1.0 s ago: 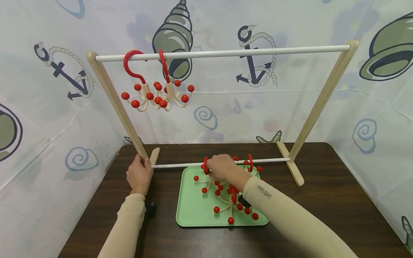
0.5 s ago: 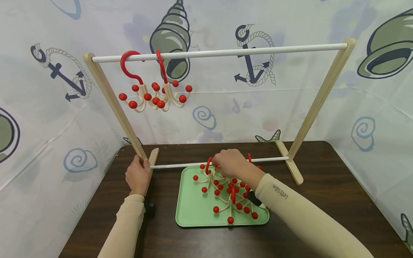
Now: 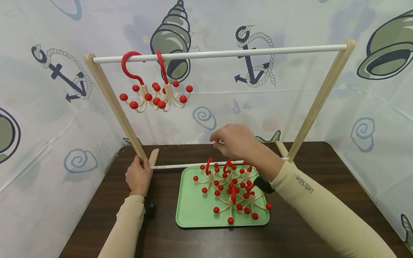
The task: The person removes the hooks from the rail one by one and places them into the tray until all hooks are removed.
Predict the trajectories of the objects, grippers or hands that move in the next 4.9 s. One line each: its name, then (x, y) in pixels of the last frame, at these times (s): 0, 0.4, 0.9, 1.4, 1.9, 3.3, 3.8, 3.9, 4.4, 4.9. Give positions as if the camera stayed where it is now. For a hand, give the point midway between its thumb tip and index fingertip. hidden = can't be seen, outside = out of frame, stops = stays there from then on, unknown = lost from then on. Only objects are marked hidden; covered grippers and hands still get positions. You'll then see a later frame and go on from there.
cream multi-prong hanger with red hook and ball tips: (168, 90) (168, 90) (168, 90) (171, 88) (179, 83) (187, 183) (193, 185) stops
right hand: (207, 144) (180, 94) (162, 83) (165, 84) (173, 81) (179, 180) (184, 181) (186, 183) (186, 180) (188, 178)

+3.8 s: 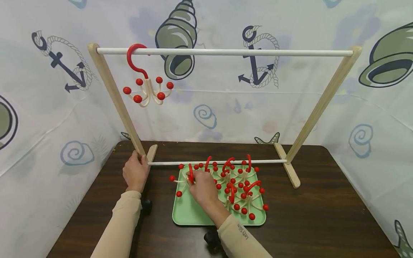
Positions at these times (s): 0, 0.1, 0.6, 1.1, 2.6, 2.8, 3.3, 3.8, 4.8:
cream multi-prong hanger with red hook and ball tips: (147, 84) (147, 84) (147, 84) (147, 84) (147, 84) (147, 84) (149, 84) (157, 85) (190, 84)
right hand: (183, 178) (185, 181) (186, 178) (187, 176) (141, 93) (137, 94) (140, 90) (150, 87) (183, 81)

